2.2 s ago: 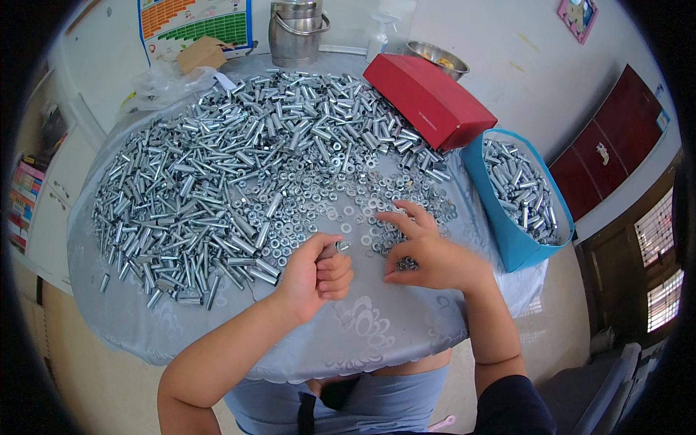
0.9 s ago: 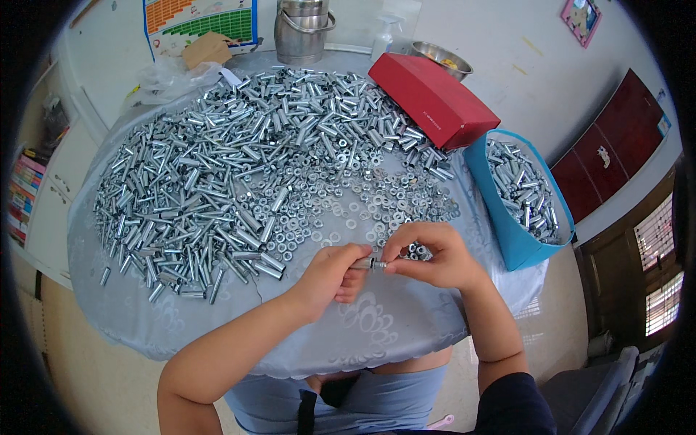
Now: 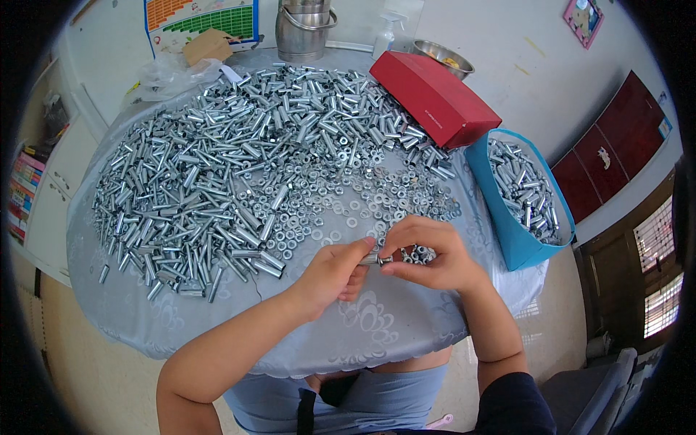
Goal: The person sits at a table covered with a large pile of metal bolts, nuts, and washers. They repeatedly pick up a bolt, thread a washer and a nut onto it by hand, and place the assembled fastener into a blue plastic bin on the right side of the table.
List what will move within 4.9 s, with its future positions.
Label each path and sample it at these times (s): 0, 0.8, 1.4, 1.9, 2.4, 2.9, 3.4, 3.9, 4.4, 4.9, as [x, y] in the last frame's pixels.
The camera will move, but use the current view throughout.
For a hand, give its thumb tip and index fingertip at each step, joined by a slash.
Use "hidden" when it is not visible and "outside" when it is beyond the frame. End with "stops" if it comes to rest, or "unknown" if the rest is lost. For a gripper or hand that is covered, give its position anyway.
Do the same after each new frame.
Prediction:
silver hex nut: hidden hidden hidden [396, 261] [385, 250] [388, 256] stops
left hand: [369, 238]/[349, 270] [364, 232]/[335, 267] [365, 236]/[338, 267] [367, 237]/[342, 267] [363, 229]/[343, 266] [366, 236]/[356, 278] [364, 236]/[358, 279] [363, 237]/[354, 280] [351, 229]/[349, 275] [358, 233]/[351, 276]
right hand: [388, 270]/[387, 253] [418, 277]/[407, 261] [418, 271]/[405, 264] [403, 270]/[398, 255] [388, 262]/[388, 242] [379, 275]/[386, 255] [386, 265]/[395, 261] [386, 257]/[397, 270] [382, 264]/[391, 259] [386, 268]/[391, 258]

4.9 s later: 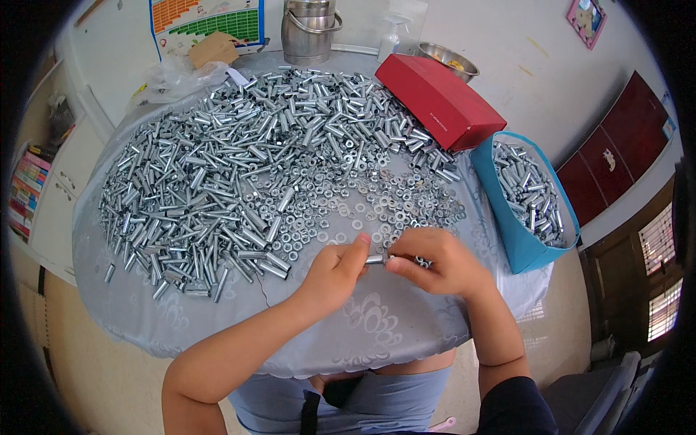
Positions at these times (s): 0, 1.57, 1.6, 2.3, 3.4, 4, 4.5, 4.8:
silver sleeved expansion bolt: [373, 260] [373, 258] [373, 258] [372, 257] [376, 265] [499, 158] hidden hidden
silver hex nut: [389, 259] [390, 258] [389, 255] [388, 257] [392, 263] [496, 144] hidden hidden
left hand: [363, 235]/[356, 278] [365, 235]/[354, 278] [366, 235]/[354, 278] [367, 234]/[355, 275] [369, 239]/[360, 282] [354, 219]/[358, 273] [367, 237]/[361, 278] [374, 267]/[361, 268]
right hand: [390, 270]/[395, 260] [387, 273]/[392, 256] [387, 272]/[391, 255] [384, 271]/[390, 257] [385, 277]/[402, 271] [511, 167]/[492, 180] [476, 170]/[470, 182] [427, 198]/[431, 198]

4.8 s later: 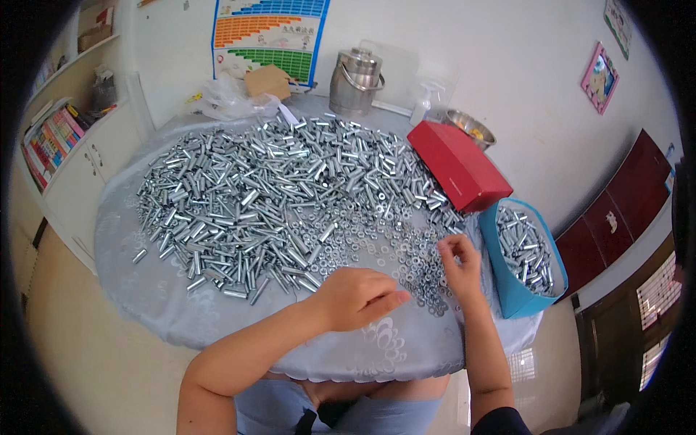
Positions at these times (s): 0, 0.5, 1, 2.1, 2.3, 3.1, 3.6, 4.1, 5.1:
silver metal sleeve: [235, 294] [235, 294] hidden hidden hidden [263, 321] [287, 324] [287, 322] [327, 323]
silver threaded bolt: [259, 290] [259, 290] [259, 290] hidden hidden [285, 324] [297, 323] [296, 321] [330, 321]
left hand: [394, 291]/[382, 292] [246, 239]/[228, 252] [258, 305]/[248, 296] [251, 314]/[248, 306] [264, 328]/[264, 316] [259, 328]/[258, 317] [284, 332]/[285, 322] [285, 329]/[285, 318] [323, 332]/[321, 317]
right hand: [437, 247]/[439, 247] [335, 283]/[335, 276] [322, 303]/[319, 290] [310, 322]/[307, 312] [307, 330]/[306, 320] [306, 331]/[308, 324] [308, 328]/[303, 317] [311, 326]/[304, 317] [341, 326]/[333, 314]

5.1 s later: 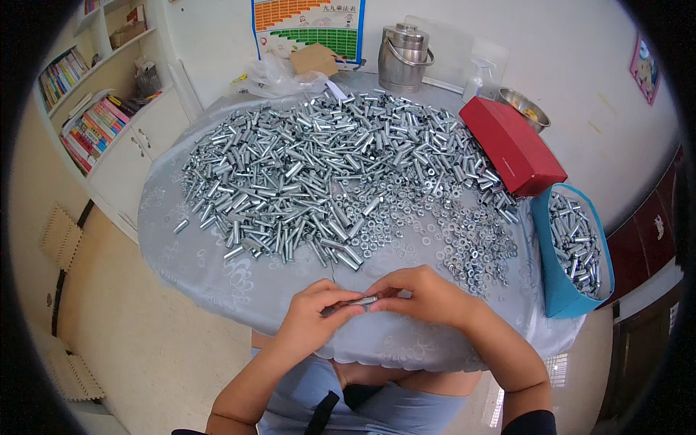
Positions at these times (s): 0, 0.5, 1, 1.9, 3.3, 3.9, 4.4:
silver metal sleeve: [363, 301] [415, 252] [475, 203] [467, 207] [450, 217] [449, 220] [436, 228]
silver threaded bolt: [368, 300] [417, 251] [471, 198] [463, 202] [446, 215] [446, 218] [436, 226]
flat metal washer: hidden hidden hidden [438, 257] [433, 211] stops
left hand: [358, 311]/[359, 294] [412, 255]/[411, 237] [434, 259]/[439, 249] [438, 268]/[438, 254] [424, 210]/[428, 206] [428, 213]/[427, 208] [434, 210]/[435, 206]
right hand: [377, 306]/[371, 293] [436, 247]/[423, 242] [490, 202]/[479, 210] [482, 205]/[472, 212] [466, 211]/[454, 216] [464, 213]/[452, 220] [448, 225]/[430, 226]

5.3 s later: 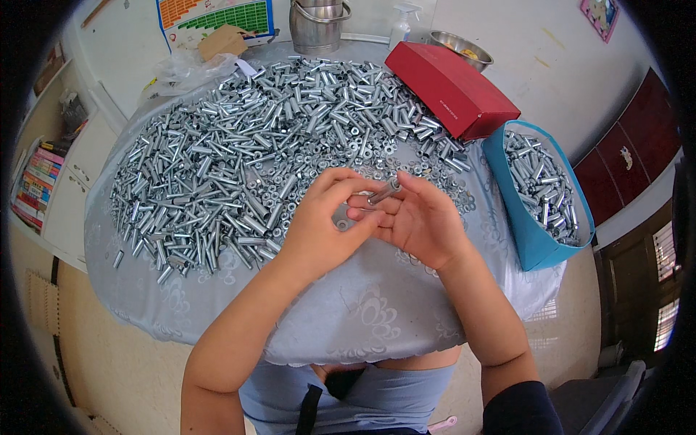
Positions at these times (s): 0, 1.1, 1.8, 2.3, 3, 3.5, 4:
silver metal sleeve: [381, 195] [388, 187] [366, 209] [336, 196] stops
silver threaded bolt: [383, 194] [390, 185] [369, 207] [341, 192] stops
flat metal washer: [394, 186] [402, 177] [370, 184] [348, 188] stops
left hand: [370, 214]/[375, 186] [375, 205]/[373, 194] [356, 182]/[353, 228] [335, 181]/[324, 218] [335, 180]/[321, 217] unknown
right hand: [402, 172]/[360, 190] [405, 168]/[404, 167] [381, 205]/[383, 193] [403, 239]/[395, 223] [397, 235]/[396, 225] [401, 239]/[396, 224] [396, 235]/[392, 226]

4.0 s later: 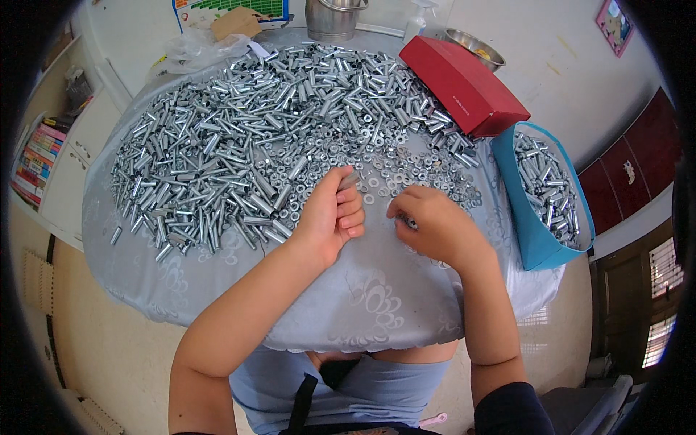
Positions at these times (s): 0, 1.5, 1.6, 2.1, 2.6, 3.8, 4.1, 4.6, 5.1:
silver metal sleeve: [348, 181] hidden [350, 180] [350, 181] [370, 193] [379, 202] stops
silver threaded bolt: [353, 177] hidden [354, 176] [355, 179] [376, 191] [381, 202] stops
flat metal washer: [359, 175] hidden [361, 174] [361, 177] [382, 191] [387, 199] [388, 201] hidden hidden
silver hex nut: hidden hidden hidden [389, 217] [391, 189] [394, 200] [394, 202] hidden hidden
right hand: [404, 224]/[400, 215] [403, 245]/[392, 233] [402, 246]/[391, 234] [395, 227]/[388, 213] [398, 200]/[395, 181] [388, 217]/[401, 208] [388, 211]/[400, 212] stops

